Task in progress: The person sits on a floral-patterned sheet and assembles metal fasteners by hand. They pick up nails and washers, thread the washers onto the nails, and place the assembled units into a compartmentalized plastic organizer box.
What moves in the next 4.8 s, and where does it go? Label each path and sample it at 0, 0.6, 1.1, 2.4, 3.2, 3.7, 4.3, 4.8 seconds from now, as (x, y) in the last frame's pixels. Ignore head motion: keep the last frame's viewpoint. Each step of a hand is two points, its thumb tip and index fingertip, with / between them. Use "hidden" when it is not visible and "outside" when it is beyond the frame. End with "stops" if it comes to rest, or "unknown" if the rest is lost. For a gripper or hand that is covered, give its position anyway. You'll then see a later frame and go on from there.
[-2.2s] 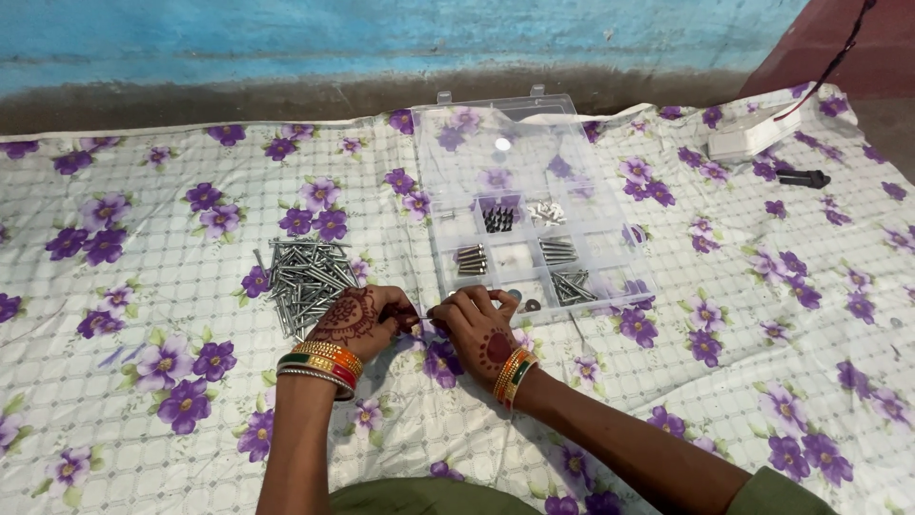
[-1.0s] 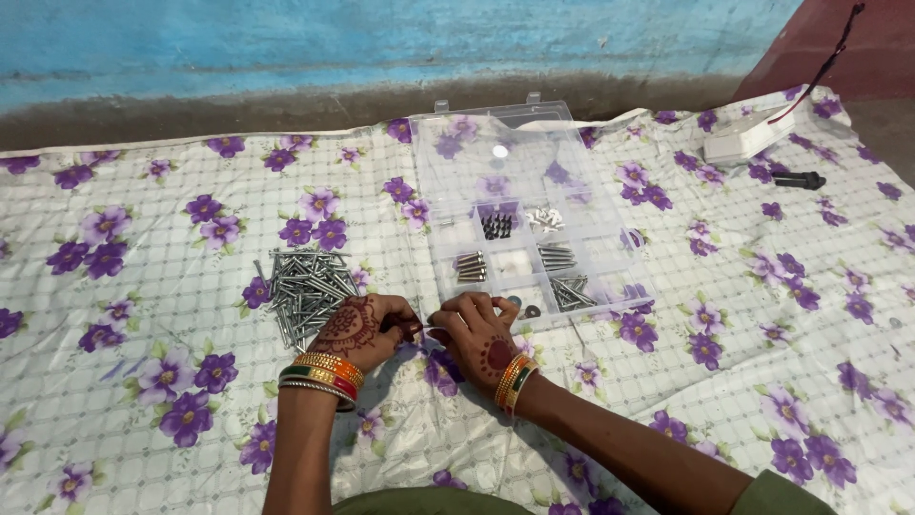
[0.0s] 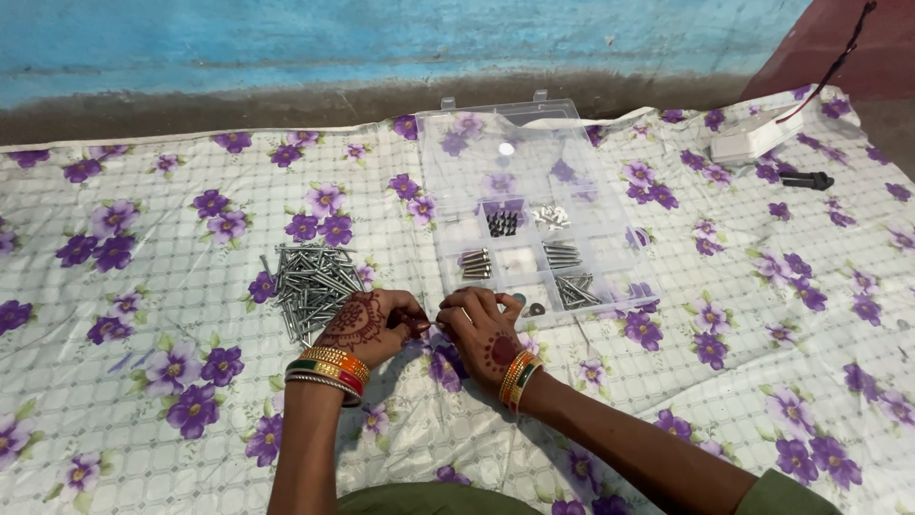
long silver nail: (432, 323) (431, 322) (429, 322) (431, 321) (432, 315) (436, 310) (461, 315) (476, 306)
left hand: (411, 326)/(422, 324) (410, 324)/(420, 322) (409, 330)/(427, 317) (410, 323)/(422, 316) (425, 320)/(423, 305) (422, 320)/(430, 305) (453, 336)/(442, 318) (455, 327)/(462, 309)
right hand: (451, 330)/(443, 316) (444, 329)/(440, 313) (445, 327)/(441, 312) (442, 334)/(440, 313) (461, 333)/(443, 310) (467, 332)/(443, 309) (472, 316)/(469, 305) (495, 301)/(483, 295)

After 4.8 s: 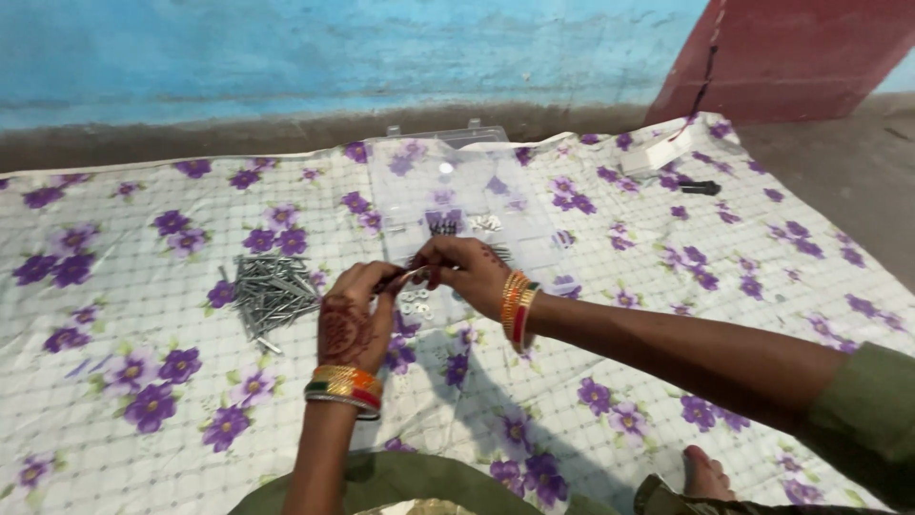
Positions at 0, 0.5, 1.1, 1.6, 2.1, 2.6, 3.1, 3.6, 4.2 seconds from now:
long silver nail: (410, 273) (432, 272) (443, 278) (423, 267) (418, 269) (411, 270) (416, 275) (473, 252) hidden
left hand: (391, 288)/(397, 274) (420, 276)/(416, 270) (429, 284)/(432, 278) (409, 279)/(411, 271) (397, 284)/(406, 272) (392, 283)/(400, 263) (402, 287)/(404, 271) (401, 284)/(402, 253) (406, 294)/(410, 262)
right hand: (426, 271)/(417, 267) (450, 271)/(442, 278) (452, 273)/(447, 272) (441, 261)/(439, 275) (436, 267)/(425, 265) (442, 272)/(424, 266) (431, 282)/(423, 276) (464, 254)/(459, 246) (505, 267)/(498, 264)

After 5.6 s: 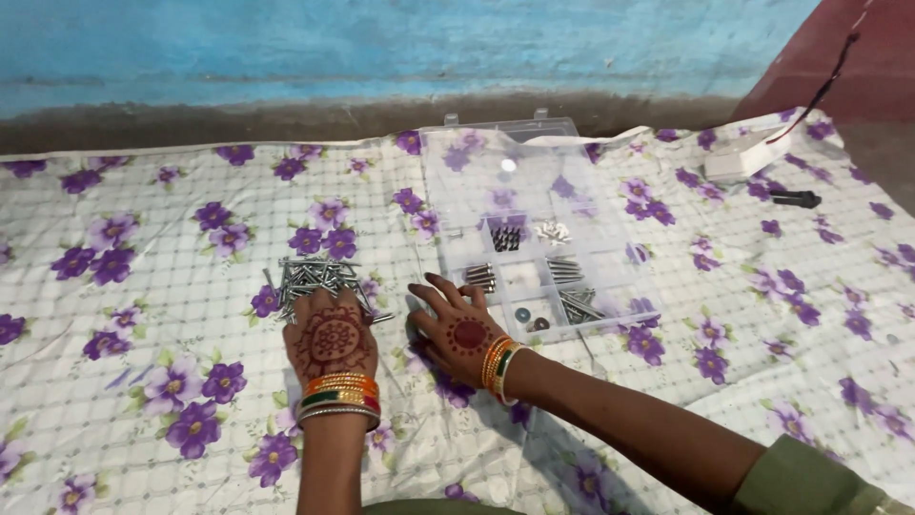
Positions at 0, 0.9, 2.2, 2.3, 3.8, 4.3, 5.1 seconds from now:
left hand: (359, 330)/(349, 306) (371, 321)/(357, 293) (409, 288)/(414, 278) (404, 288)/(413, 274) (408, 293)/(421, 283) stops
right hand: (425, 349)/(416, 318) (421, 343)/(404, 296) (456, 281)/(454, 284) (456, 280)/(455, 286) (459, 295)/(448, 288) stops

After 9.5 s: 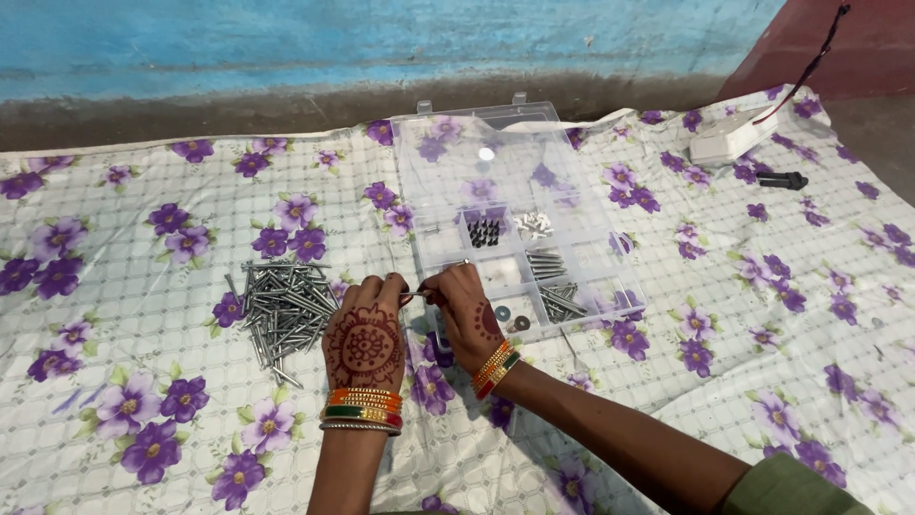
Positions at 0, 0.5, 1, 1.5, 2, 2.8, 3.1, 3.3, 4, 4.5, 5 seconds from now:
long silver nail: (416, 293) (416, 295) (419, 293) (418, 295) (417, 293) (420, 296) (416, 296) (415, 296) (419, 294) (509, 269) (569, 289)
left hand: (392, 303)/(397, 285) (392, 305)/(395, 289) (396, 305)/(398, 287) (394, 306)/(395, 286) (393, 308)/(400, 285) (396, 307)/(397, 288) (394, 308)/(396, 285) (393, 307)/(396, 285) (396, 311)/(394, 284) (420, 304)/(415, 277) (435, 319)/(430, 287)
right hand: (441, 296)/(429, 291) (427, 298)/(427, 285) (433, 294)/(427, 285) (429, 297)/(427, 283) (433, 296)/(424, 287) (435, 300)/(428, 288) (440, 301)/(425, 290) (443, 302)/(423, 290) (429, 299)/(421, 291) (512, 276)/(512, 267) (572, 293)/(567, 282)

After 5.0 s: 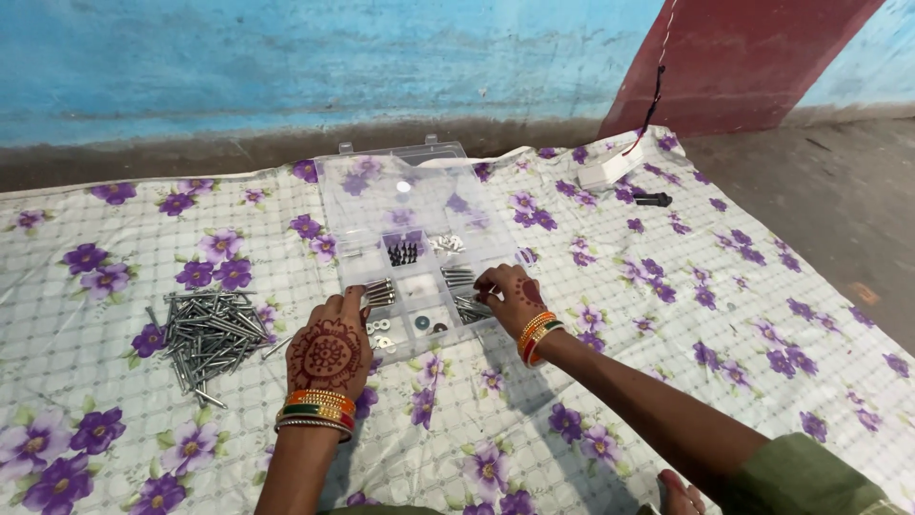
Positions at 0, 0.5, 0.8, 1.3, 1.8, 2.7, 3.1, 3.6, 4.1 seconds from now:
left hand: (359, 319)/(355, 292) (297, 320)/(295, 297) (271, 344)/(269, 322) (281, 353)/(270, 324) (277, 356)/(268, 337) (307, 319)/(309, 307) stops
right hand: (484, 296)/(480, 287) (386, 320)/(378, 304) (354, 336)/(336, 311) (333, 338)/(321, 306) (331, 334)/(328, 309) (353, 317)/(335, 302) (346, 310)/(339, 303) (349, 306)/(343, 304) (353, 307)/(345, 303)

